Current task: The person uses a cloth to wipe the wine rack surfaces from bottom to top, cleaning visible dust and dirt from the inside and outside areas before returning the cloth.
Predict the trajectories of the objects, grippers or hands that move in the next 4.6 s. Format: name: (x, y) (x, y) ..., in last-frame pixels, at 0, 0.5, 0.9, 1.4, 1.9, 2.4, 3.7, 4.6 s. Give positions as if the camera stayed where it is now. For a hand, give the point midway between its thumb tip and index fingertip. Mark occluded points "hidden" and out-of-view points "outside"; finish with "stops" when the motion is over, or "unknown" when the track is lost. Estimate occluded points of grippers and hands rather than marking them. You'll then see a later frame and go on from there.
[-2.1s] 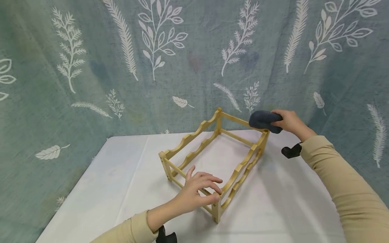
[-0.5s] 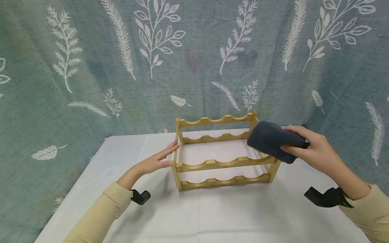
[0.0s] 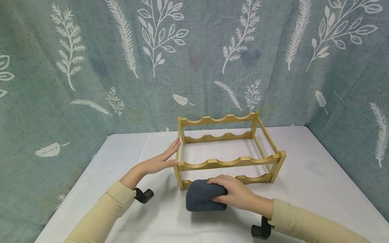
folded dark blue cloth: (205, 196) (190, 200) (187, 201) (210, 191) (251, 189) (280, 187) (217, 191) (287, 186)
right hand: (203, 191) (185, 196) (184, 195) (205, 186) (245, 182) (273, 181) (213, 185) (280, 179)

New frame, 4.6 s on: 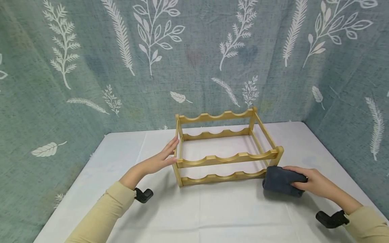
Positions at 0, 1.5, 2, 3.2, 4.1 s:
folded dark blue cloth: (284, 182) (288, 171) (288, 170) (182, 177) (281, 166)
right hand: (278, 175) (283, 166) (285, 165) (182, 173) (280, 163)

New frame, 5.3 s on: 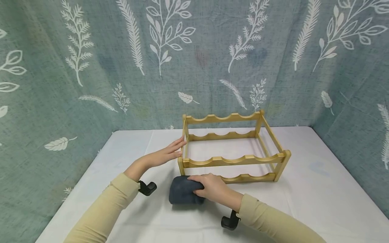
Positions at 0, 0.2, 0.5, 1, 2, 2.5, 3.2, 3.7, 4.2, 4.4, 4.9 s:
wooden wine rack: (230, 149) (230, 149) (230, 149) (231, 149) (230, 149) (231, 149) (236, 158) stops
folded dark blue cloth: (187, 190) (185, 183) (186, 173) (194, 188) (262, 186) (279, 155) (218, 130) (198, 147) (209, 148) (219, 149) (246, 148)
right hand: (184, 183) (184, 177) (184, 168) (190, 181) (258, 181) (276, 150) (214, 125) (191, 142) (202, 143) (212, 144) (241, 143)

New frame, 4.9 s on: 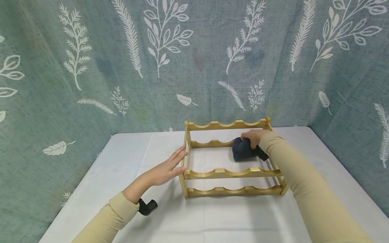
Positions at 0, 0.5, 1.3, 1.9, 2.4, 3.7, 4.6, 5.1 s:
folded dark blue cloth: (246, 148) (248, 148) (201, 153) (242, 148) (255, 149) (201, 135) (261, 128) (249, 133)
right hand: (240, 144) (241, 142) (195, 148) (234, 143) (247, 142) (197, 131) (255, 122) (243, 126)

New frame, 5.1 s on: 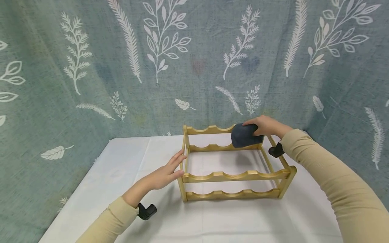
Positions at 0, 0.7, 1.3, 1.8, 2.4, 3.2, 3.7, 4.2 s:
folded dark blue cloth: (246, 136) (198, 140) (221, 140) (252, 136) (263, 125) (271, 125) (276, 137) (292, 154)
right hand: (240, 130) (192, 135) (215, 135) (245, 129) (258, 117) (269, 124) (274, 135) (289, 149)

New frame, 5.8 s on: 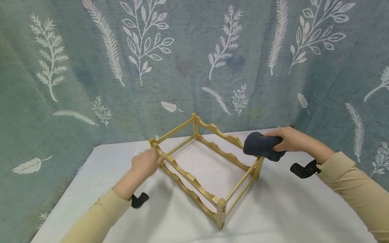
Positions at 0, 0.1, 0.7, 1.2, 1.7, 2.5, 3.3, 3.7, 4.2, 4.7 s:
wooden wine rack: (205, 167) (205, 168) (212, 168) (209, 157) (208, 157) (207, 156) hidden hidden (207, 156) (207, 156)
folded dark blue cloth: (263, 146) (263, 149) (272, 164) (256, 165) (244, 176) (186, 219) (240, 208) (244, 209) (204, 214) (187, 217)
left hand: (159, 159) (168, 168) (186, 175) (175, 152) (171, 159) (174, 161) unknown
right hand: (260, 142) (260, 145) (269, 161) (253, 163) (240, 175) (184, 214) (236, 202) (239, 203) (201, 208) (184, 213)

